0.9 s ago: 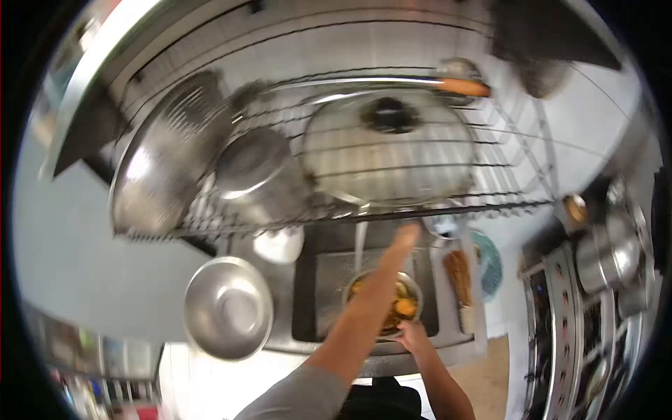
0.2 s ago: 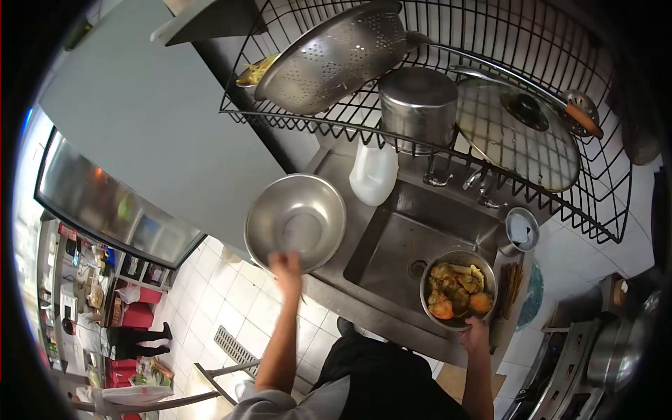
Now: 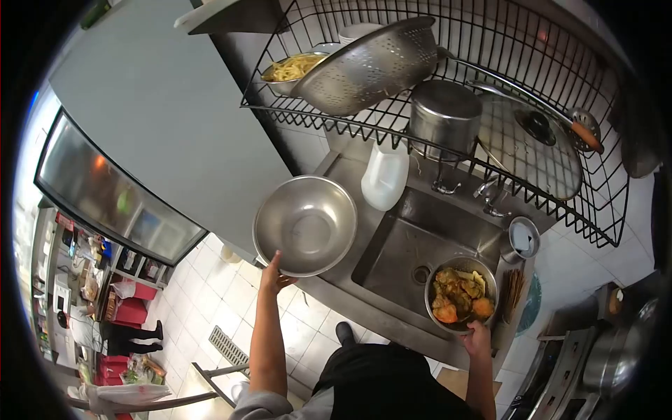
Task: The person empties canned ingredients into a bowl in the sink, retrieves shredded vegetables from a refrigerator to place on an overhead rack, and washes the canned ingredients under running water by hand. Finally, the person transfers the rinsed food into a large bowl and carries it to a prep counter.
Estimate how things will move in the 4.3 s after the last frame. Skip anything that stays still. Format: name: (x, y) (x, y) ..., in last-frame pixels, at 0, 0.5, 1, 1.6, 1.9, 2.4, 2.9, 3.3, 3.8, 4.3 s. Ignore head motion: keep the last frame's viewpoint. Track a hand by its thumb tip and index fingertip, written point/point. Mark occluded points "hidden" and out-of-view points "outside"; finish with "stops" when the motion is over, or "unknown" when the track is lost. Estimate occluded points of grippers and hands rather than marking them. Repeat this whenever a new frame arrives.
large stainless steel mixing bowl: (304, 226) (311, 234) (341, 249) (267, 282) (211, 305) (171, 357) (201, 415) outside outside outside
small steel bowl of yellow and orange food: (462, 295) (457, 289) (433, 269) (261, 294) (216, 317) (181, 364) (210, 415) outside outside outside
left hand: (277, 254)/(281, 260) (270, 265)/(261, 236) (299, 287)/(302, 278) (239, 331)/(239, 325) (202, 350)/(201, 343) (182, 371)/(182, 371) (198, 401)/(209, 407) (200, 409)/(218, 415) (190, 414)/(204, 414) outside
right hand: (470, 323)/(468, 315) (468, 320)/(468, 308) (460, 295)/(460, 285) (267, 281)/(272, 276) (204, 271)/(204, 264) (202, 269)/(204, 269) (164, 317)/(165, 316) (161, 382)/(161, 384) outside outside

